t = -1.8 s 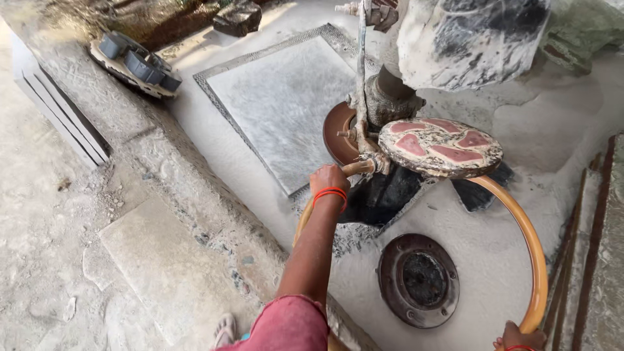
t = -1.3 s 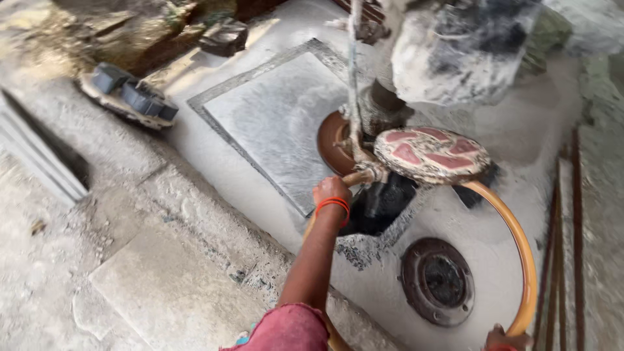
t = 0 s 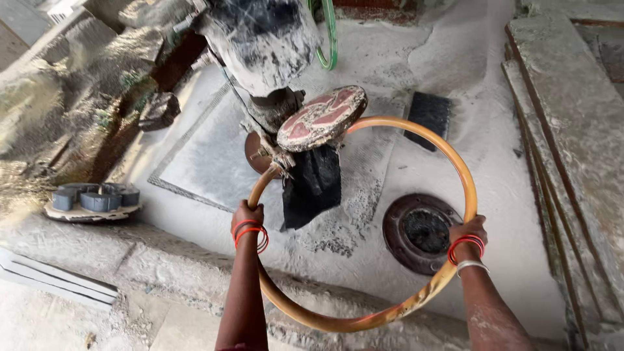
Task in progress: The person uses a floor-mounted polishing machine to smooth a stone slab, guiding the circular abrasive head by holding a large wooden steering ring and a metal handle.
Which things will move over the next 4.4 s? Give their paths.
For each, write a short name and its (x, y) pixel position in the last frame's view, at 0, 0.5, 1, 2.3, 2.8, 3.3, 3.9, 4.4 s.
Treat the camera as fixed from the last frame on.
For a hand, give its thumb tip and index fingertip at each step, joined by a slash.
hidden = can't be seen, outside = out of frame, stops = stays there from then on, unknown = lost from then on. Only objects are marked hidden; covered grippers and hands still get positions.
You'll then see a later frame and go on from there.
stone polishing machine with orange steering ring: (314, 148) (340, 132) (356, 125) (359, 120) (358, 120) (365, 122) (347, 124) (346, 120)
left hand: (263, 205)/(252, 207) (291, 206)/(281, 190) (313, 197)/(306, 186) (324, 194)/(310, 177) (326, 192)/(313, 177) (327, 192)/(314, 179) (304, 195)/(293, 180) (305, 188)/(297, 181)
right hand: (461, 227)/(475, 224) (490, 195)/(499, 192) (506, 179)/(515, 175) (502, 169)/(503, 176) (505, 168)/(506, 174) (512, 172)/(515, 175) (495, 188)/(506, 183) (475, 196)/(483, 200)

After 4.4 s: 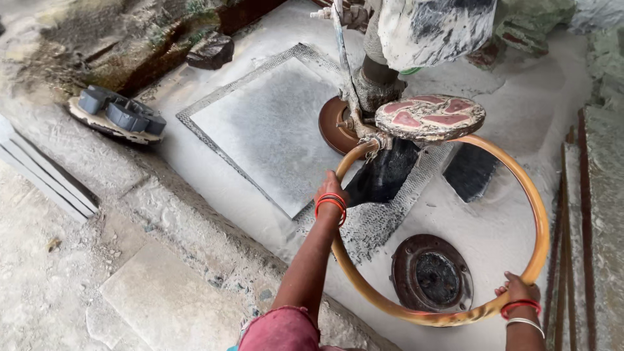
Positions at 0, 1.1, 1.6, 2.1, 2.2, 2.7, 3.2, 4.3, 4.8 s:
stone polishing machine with orange steering ring: (408, 140) (395, 162) (340, 161) (311, 162) (308, 159) (326, 163) (368, 164) (406, 141) (412, 146)
left hand: (339, 191)/(333, 180) (322, 205)/(319, 193) (252, 194)/(252, 182) (221, 188)/(209, 183) (218, 191)/(207, 186) (227, 201)/(216, 194) (298, 191)/(287, 191) (346, 173)/(340, 172) (349, 170)/(342, 170)
right hand: (504, 266)/(510, 274) (476, 319)/(496, 330) (432, 310)/(457, 318) (404, 317)/(417, 329) (408, 309)/(422, 318) (438, 299)/(456, 303) (490, 275)/(504, 279) (526, 262)/(534, 262) (524, 256)/(532, 253)

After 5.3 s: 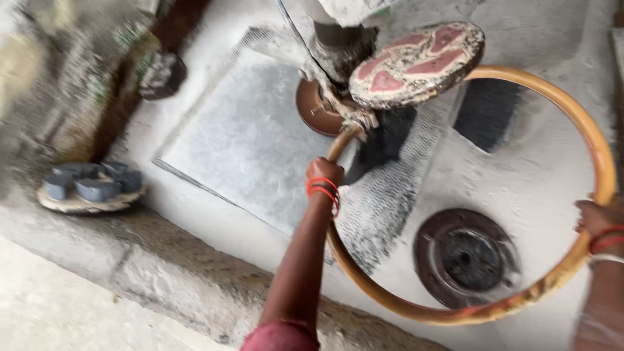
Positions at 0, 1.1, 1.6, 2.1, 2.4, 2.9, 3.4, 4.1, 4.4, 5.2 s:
stone polishing machine with orange steering ring: (396, 107) (346, 126) (303, 147) (326, 139) (359, 121) (395, 95) (395, 102) (389, 98) (388, 103) (340, 87)
left hand: (331, 166)/(328, 166) (271, 171)/(266, 169) (228, 195)/(217, 190) (251, 195)/(243, 192) (289, 186)/(285, 183) (324, 158)/(317, 157) (329, 157)/(322, 155) (327, 164)/(321, 161) (317, 162)/(313, 159) (264, 134)/(264, 133)
right hand: (574, 196)/(587, 190) (506, 250)/(525, 249) (465, 263)/(475, 264) (506, 237)/(512, 235) (550, 203)/(555, 201) (578, 194)/(592, 191) (582, 187)/(595, 183) (581, 206)/(595, 202) (570, 211)/(583, 209) (496, 207)/(511, 206)

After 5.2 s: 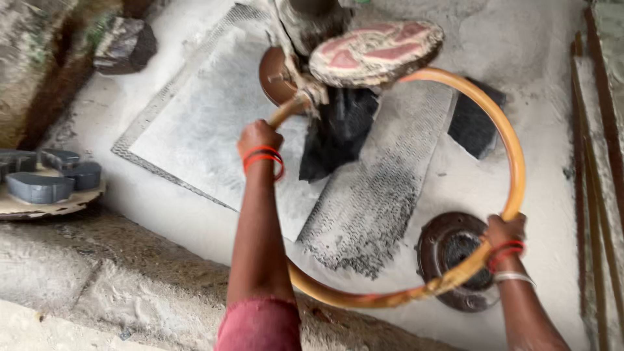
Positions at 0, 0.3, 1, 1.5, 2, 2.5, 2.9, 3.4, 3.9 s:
stone polishing machine with orange steering ring: (355, 88) (324, 77) (300, 58) (323, 64) (353, 79) (372, 82) (393, 77) (405, 75) (403, 79)
left hand: (268, 131)/(266, 130) (233, 119)/(231, 112) (203, 103)/(203, 101) (226, 111)/(225, 108) (257, 129)/(253, 125) (266, 137)/(254, 135) (289, 140)/(287, 133) (308, 141)/(307, 134) (312, 146)/(311, 139)
right hand: (492, 215)/(504, 213) (453, 214)/(466, 215) (426, 201)/(438, 199) (453, 196)/(464, 200) (488, 195)/(497, 195) (493, 196)/(504, 194) (519, 188)/(528, 187) (528, 183)/(537, 183) (529, 183)/(538, 183)

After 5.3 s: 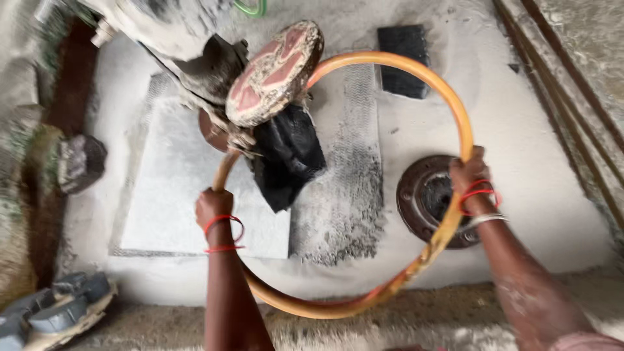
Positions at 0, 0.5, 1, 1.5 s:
stone polishing machine with orange steering ring: (275, 115) (244, 129) (219, 118) (197, 119)
left hand: (221, 190)/(217, 191) (189, 197)/(189, 193) (169, 184)/(170, 180) (140, 177)/(141, 174)
right hand: (458, 155)/(473, 149) (427, 192)/(442, 187) (390, 204)/(408, 201) (362, 207)/(381, 202)

